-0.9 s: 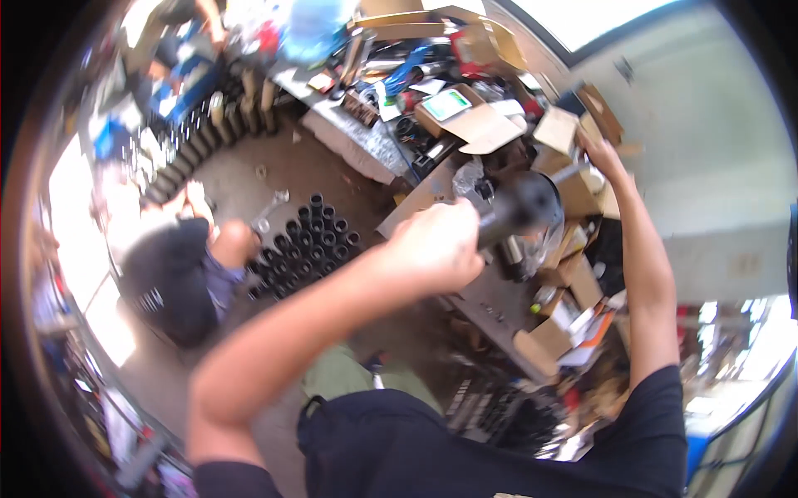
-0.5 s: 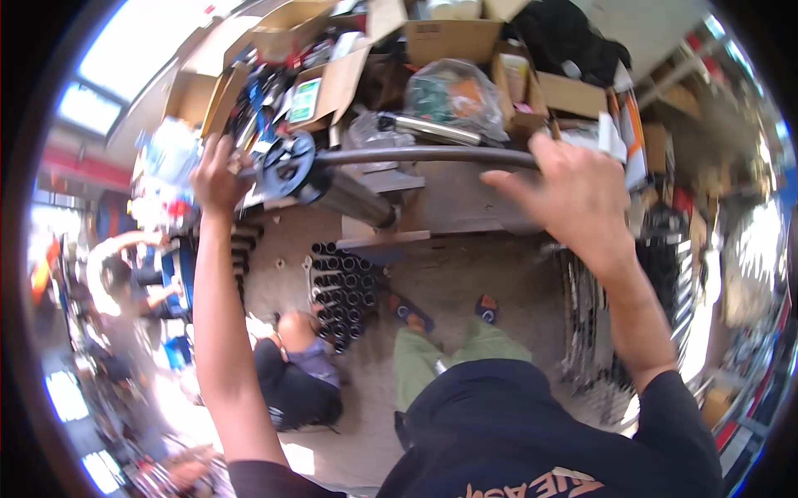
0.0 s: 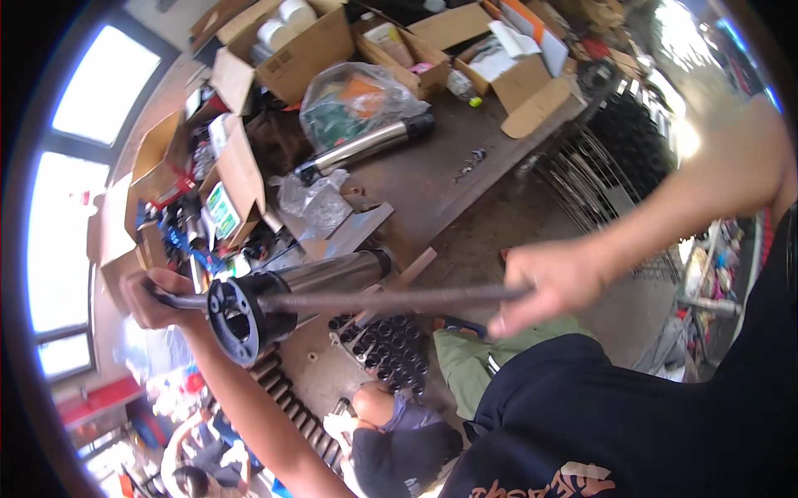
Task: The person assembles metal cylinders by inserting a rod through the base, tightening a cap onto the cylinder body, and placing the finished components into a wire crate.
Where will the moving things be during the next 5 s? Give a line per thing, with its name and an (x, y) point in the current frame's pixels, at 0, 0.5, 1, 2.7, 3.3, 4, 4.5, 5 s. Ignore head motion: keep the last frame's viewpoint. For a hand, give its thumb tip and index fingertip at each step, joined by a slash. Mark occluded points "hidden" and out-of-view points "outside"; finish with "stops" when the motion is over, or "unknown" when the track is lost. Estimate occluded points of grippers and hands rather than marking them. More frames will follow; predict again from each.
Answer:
steel cylinder with black end caps: (312, 285) (305, 290) (310, 293) (331, 273) (382, 380) (410, 346) (410, 335) (396, 303)
long dark metal rod: (349, 300) (281, 311) (252, 281) (406, 220) (559, 168) (461, 249) (485, 254) (453, 244)
left hand: (147, 266)/(156, 281) (198, 183)/(170, 183) (335, 403)/(325, 416) (334, 297)/(318, 248) (390, 383)/(381, 376) (348, 369)/(424, 320) (359, 353)/(437, 293) (356, 333)/(402, 266)
right hand: (494, 339)/(549, 321) (360, 450)/(359, 449) (208, 133)/(187, 136) (502, 103)/(500, 106) (527, 205)/(535, 206) (498, 232)/(500, 201) (504, 215)/(510, 191) (529, 224)/(538, 207)

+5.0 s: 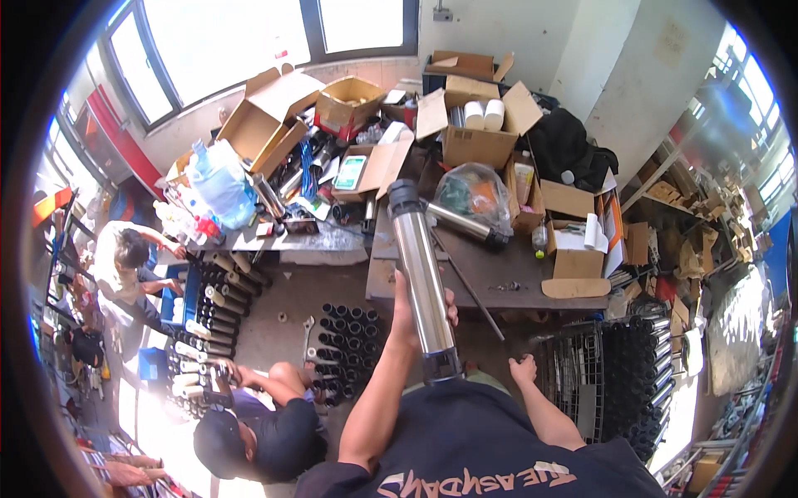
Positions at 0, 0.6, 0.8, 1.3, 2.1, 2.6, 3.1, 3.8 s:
steel cylinder with black end caps: (424, 280) (408, 272) (404, 271) (415, 283) (421, 291) (425, 317) (393, 241) (394, 238)
long dark metal rod: (469, 285) (469, 285) (469, 285) (469, 283) (470, 291) (510, 288) (493, 236) (470, 205)
left hand: (394, 272)/(442, 269) (380, 258)/(427, 265) (366, 270)/(412, 261) (392, 264)/(430, 275) (398, 272)/(436, 277) (409, 306)/(440, 306) (378, 228)/(399, 228) (382, 233)/(408, 246)
right hand: (511, 360)/(525, 356) (505, 374)/(514, 375) (505, 367)/(515, 368) (491, 335)/(505, 325) (486, 343)/(484, 346) (517, 356)/(524, 369) (541, 287)/(550, 291) (552, 194)/(556, 205)

